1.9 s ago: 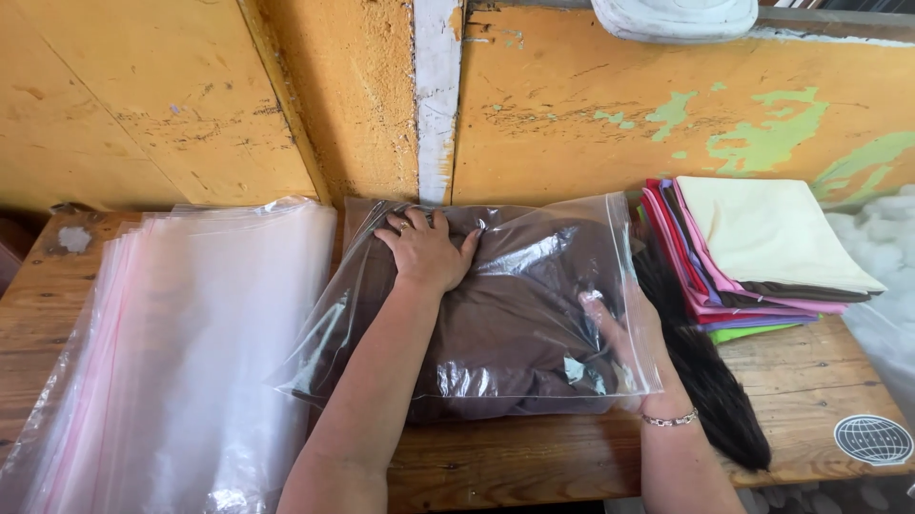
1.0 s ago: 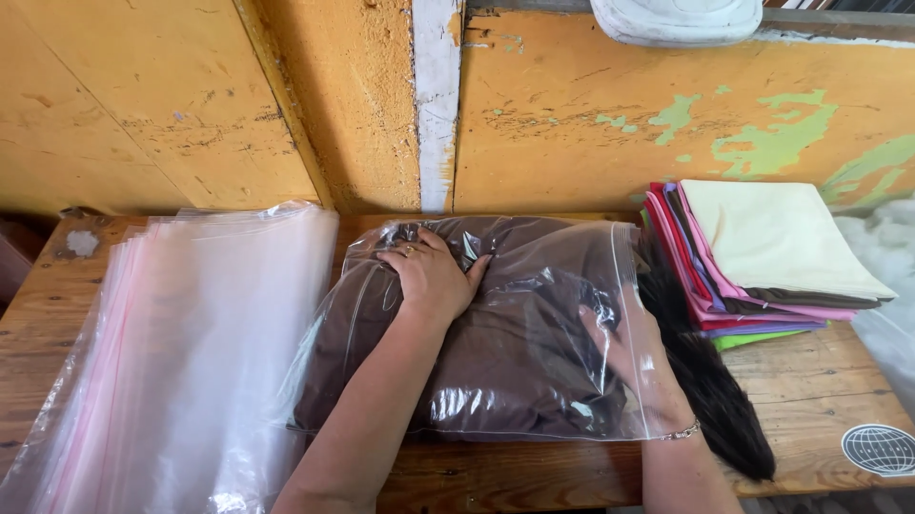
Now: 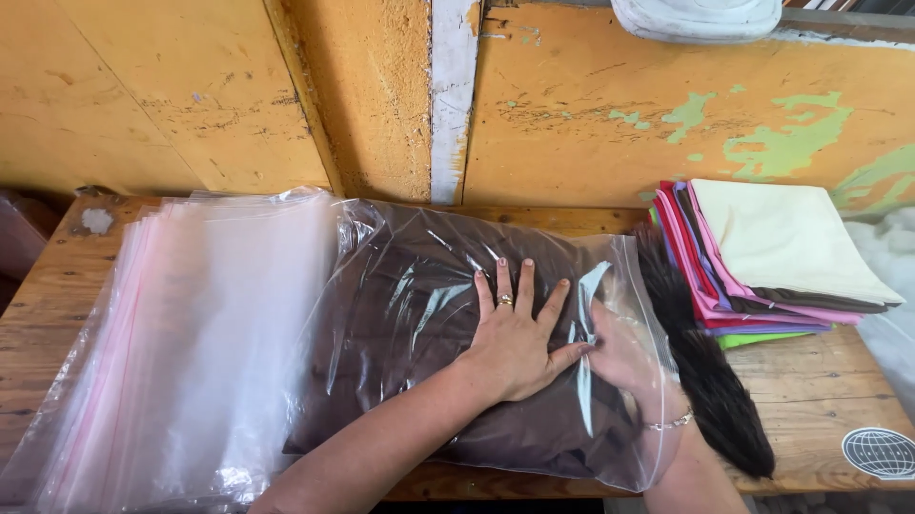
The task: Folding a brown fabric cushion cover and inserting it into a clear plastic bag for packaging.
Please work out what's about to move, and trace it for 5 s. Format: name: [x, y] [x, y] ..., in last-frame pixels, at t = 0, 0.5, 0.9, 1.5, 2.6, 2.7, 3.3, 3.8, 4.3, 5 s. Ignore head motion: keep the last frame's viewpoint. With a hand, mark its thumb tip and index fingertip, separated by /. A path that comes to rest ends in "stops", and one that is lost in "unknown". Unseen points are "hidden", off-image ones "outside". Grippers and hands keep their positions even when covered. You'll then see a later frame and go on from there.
brown fabric cushion: [469, 340] [481, 319] [478, 315] [476, 314] [444, 303] [445, 305] [452, 307] [448, 307] [448, 307] [461, 291]
clear plastic zip bag: [483, 340] [501, 322] [498, 320] [496, 317] [463, 308] [464, 309] [471, 313] [464, 312] [467, 312] [470, 292]
left hand: [589, 345]/[561, 284] [608, 345]/[607, 286] [519, 280]/[493, 230] [520, 294]/[490, 244] [564, 317]/[542, 270] [566, 321]/[543, 271] [592, 368]/[575, 293] [591, 366]/[576, 292] [588, 364]/[572, 294] [487, 270]/[447, 229]
right hand: [571, 349]/[589, 323] [571, 317]/[598, 275] [604, 292]/[618, 303] [623, 281]/[634, 277] [574, 417]/[557, 411] [578, 426]/[555, 409] [630, 326]/[619, 302] [600, 282]/[594, 247] [686, 279]/[682, 252] [514, 311]/[540, 262]

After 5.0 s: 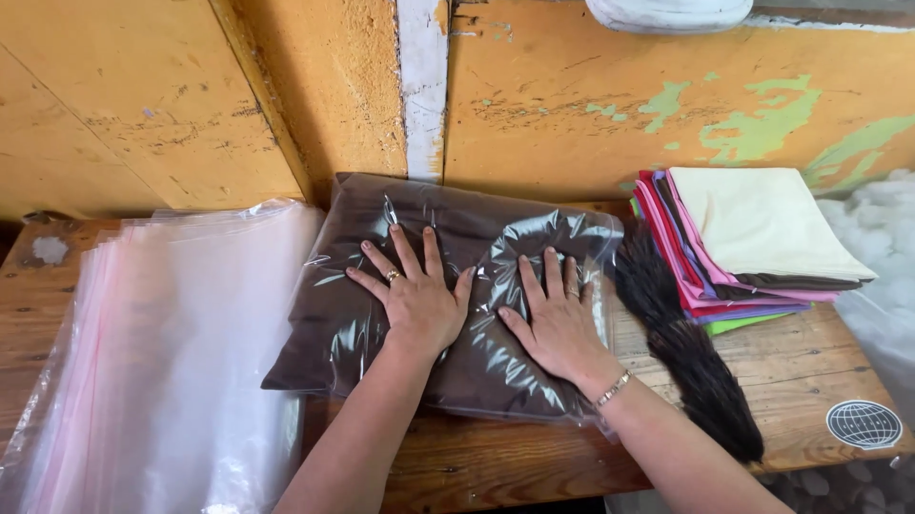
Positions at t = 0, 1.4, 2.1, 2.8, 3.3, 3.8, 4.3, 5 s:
brown fabric cushion: [446, 300] [464, 359] [466, 357] [467, 352] [466, 359] [465, 359] [469, 355] [473, 356]
clear plastic zip bag: [455, 300] [474, 359] [478, 356] stops
left hand: [471, 276]/[426, 237] [482, 288]/[457, 243] [481, 300]/[463, 258] [484, 292]/[464, 250] [486, 300]/[466, 255] [491, 302]/[482, 257] [483, 297]/[480, 257] [444, 287]/[437, 263]
right hand: [501, 316]/[523, 264] [507, 286]/[524, 248] [501, 303]/[518, 261] [500, 297]/[519, 256] [503, 307]/[521, 265] [493, 297]/[504, 252] [484, 286]/[493, 246] [502, 280]/[508, 262]

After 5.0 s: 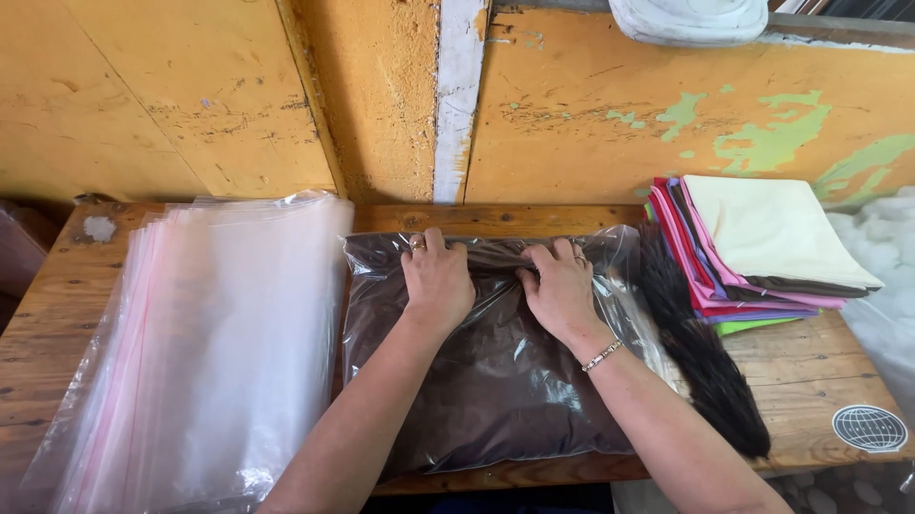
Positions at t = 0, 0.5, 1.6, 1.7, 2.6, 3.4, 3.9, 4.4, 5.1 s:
brown fabric cushion: [489, 346] [466, 321] [476, 310] [471, 313] [465, 316] [465, 314] [417, 333] [416, 342] [413, 334]
clear plastic zip bag: [497, 346] [476, 319] [490, 309] [487, 313] [479, 315] [479, 312] [434, 332] [439, 342] [432, 333]
left hand: [463, 279]/[457, 256] [473, 275]/[470, 233] [486, 324]/[483, 286] [476, 327]/[473, 290] [557, 273]/[535, 234] [534, 218]/[535, 213] [497, 259]/[488, 254] [571, 263]/[554, 233] [571, 269]/[559, 230]
right hand: [518, 274]/[525, 258] [492, 292]/[507, 249] [494, 372]/[502, 319] [532, 345]/[535, 309] [591, 285]/[589, 285] [605, 284]/[595, 280] [550, 316]/[543, 316] [638, 281]/[591, 299] [585, 213]/[523, 227]

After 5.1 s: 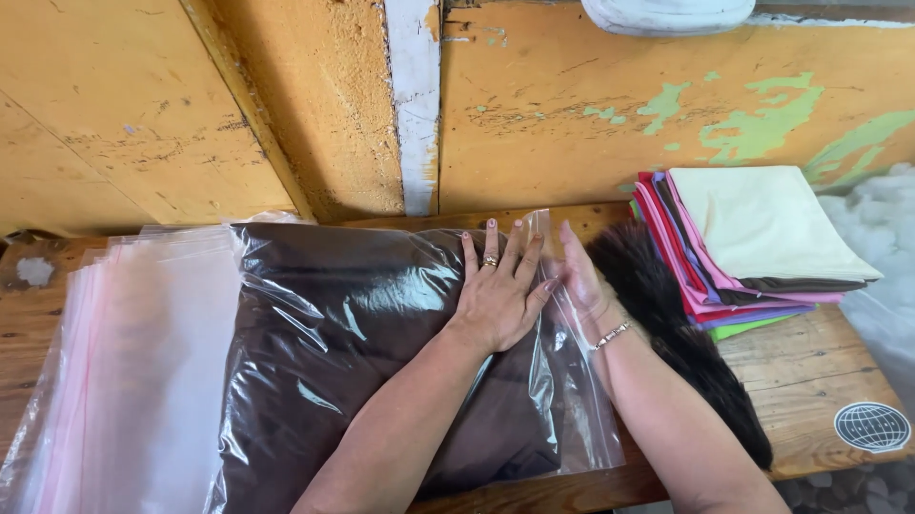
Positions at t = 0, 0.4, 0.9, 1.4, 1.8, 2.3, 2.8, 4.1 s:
left hand: [554, 282]/[540, 238] [545, 280]/[520, 241] [540, 278]/[525, 252] [543, 278]/[526, 240] [544, 280]/[523, 244] stops
right hand: [565, 221]/[501, 237] [539, 221]/[513, 237] [544, 240]/[527, 276] [559, 218]/[515, 233] [542, 226]/[508, 232] [571, 303]/[542, 304] [565, 417]/[555, 391] [594, 436]/[589, 428]

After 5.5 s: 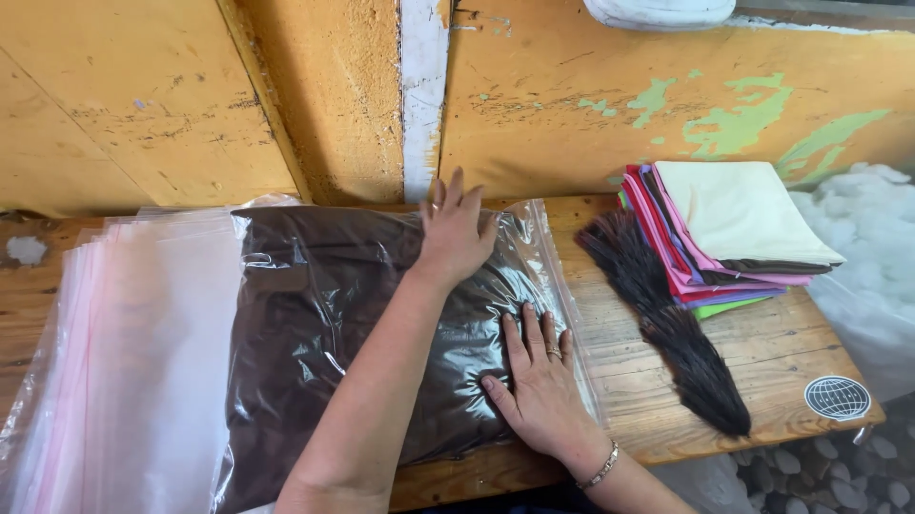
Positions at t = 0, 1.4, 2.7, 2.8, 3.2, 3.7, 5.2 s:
brown fabric cushion: [392, 343] [420, 336] [417, 338] [417, 336] [418, 339] [418, 342] [419, 331]
clear plastic zip bag: [406, 340] [437, 334] [435, 336] [435, 334] [437, 337] [435, 339] [431, 329]
left hand: [498, 222]/[483, 186] [464, 228]/[437, 206] [531, 260]/[514, 221] [530, 277]/[517, 240] [529, 282]/[515, 243] [529, 289]/[515, 249] [478, 226]/[474, 200]
right hand: [484, 377]/[507, 316] [506, 372]/[526, 310] [503, 368]/[522, 309] [504, 368]/[523, 309] [506, 368]/[525, 309] [506, 374]/[526, 315] [494, 253]/[509, 223]

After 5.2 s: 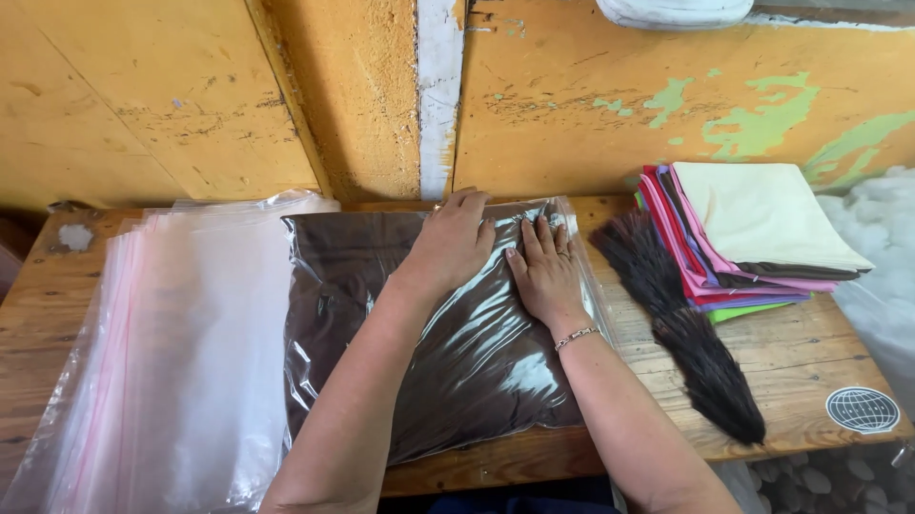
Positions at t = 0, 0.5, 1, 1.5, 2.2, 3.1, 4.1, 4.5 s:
brown fabric cushion: [432, 326] [439, 327] [440, 329] [441, 327] [434, 335] [437, 325] [420, 340] [418, 348]
clear plastic zip bag: [443, 324] [451, 326] [452, 329] [452, 327] [454, 333] [456, 323] [437, 338] [435, 346]
left hand: [491, 224]/[488, 199] [405, 245]/[379, 219] [407, 249]/[383, 224] [406, 248]/[382, 223] [497, 281]/[475, 247] [478, 280]/[463, 248] [490, 357]/[470, 321] [557, 259]/[545, 227]
right hand: [507, 252]/[523, 223] [508, 253]/[525, 226] [508, 252]/[525, 225] [506, 252]/[524, 225] [458, 346]/[474, 293] [453, 344]/[473, 291] [562, 257]/[565, 253] [564, 255]/[565, 253]

